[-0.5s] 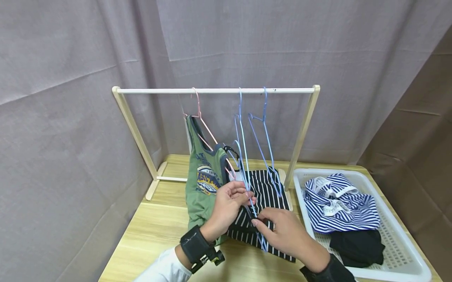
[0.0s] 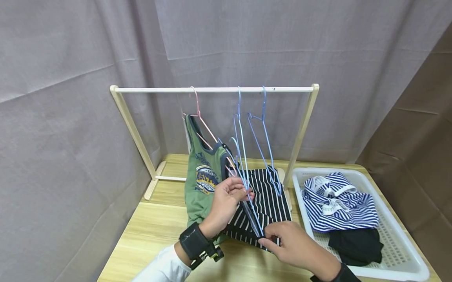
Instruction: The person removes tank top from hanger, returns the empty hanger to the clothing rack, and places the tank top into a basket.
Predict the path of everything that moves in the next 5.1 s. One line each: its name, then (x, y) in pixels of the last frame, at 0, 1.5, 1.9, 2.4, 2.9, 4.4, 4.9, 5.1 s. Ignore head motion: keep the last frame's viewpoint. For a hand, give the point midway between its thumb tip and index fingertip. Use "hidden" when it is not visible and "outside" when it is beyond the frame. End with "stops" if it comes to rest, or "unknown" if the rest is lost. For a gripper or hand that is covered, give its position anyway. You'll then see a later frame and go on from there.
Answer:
light blue wire hanger: (246, 196) (230, 210) (230, 213) (229, 214) (229, 216) (235, 218) (244, 217) (248, 217)
black tank top with white stripes: (261, 207) (258, 216) (257, 213) (258, 214) (259, 211) (261, 205) stops
left hand: (255, 186) (241, 204) (240, 213) (240, 217) (237, 220) (246, 214) (257, 211) (260, 212)
right hand: (272, 243) (259, 195) (250, 172) (255, 173) (262, 164) (248, 217) unknown

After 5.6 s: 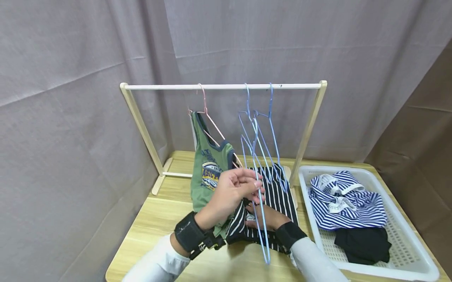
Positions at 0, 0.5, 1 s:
light blue wire hanger: (257, 188) (244, 142) hidden
left hand: (268, 181) (255, 131) unknown

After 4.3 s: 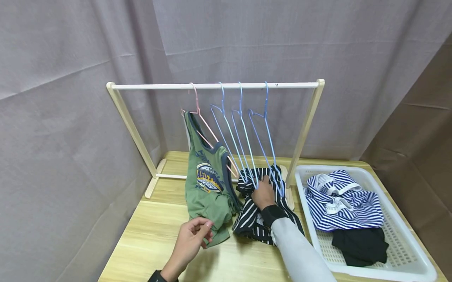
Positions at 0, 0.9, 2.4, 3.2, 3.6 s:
black tank top with white stripes: (257, 208) (261, 214) (261, 216) (285, 194) (311, 187)
right hand: (262, 186) (259, 200) (265, 202) (297, 175) (334, 174)

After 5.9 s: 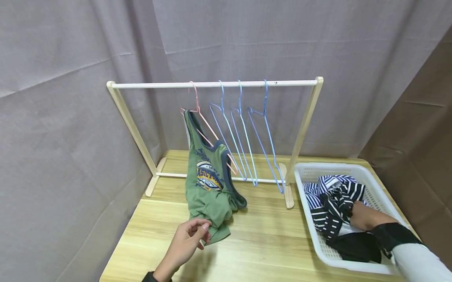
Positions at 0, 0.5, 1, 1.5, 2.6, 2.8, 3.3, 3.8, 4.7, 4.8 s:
pink wire hanger: (208, 132) (208, 132) (208, 132) (208, 132) (208, 132) (208, 132) (209, 132) (206, 132) (204, 126) (203, 124)
left hand: (219, 223) (215, 221) (217, 221) (216, 220) (213, 162) (213, 146) (220, 128) (217, 128) (215, 124) (215, 123)

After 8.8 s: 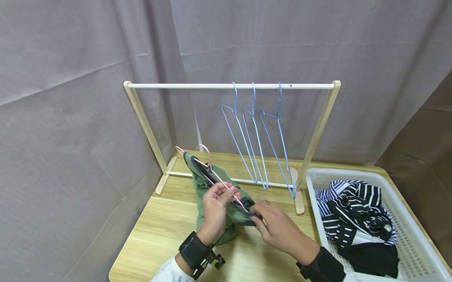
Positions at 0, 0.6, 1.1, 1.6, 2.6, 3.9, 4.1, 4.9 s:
pink wire hanger: (221, 183) (214, 183) (214, 185) (214, 188) (213, 186) (215, 206) (215, 205) (210, 204)
left hand: (241, 186) (232, 182) (231, 183) (231, 187) (204, 199) (211, 214) (209, 214) (198, 212)
right hand: (258, 215) (265, 223) (262, 224) (261, 224) (266, 202) (248, 195) (251, 193) (262, 191)

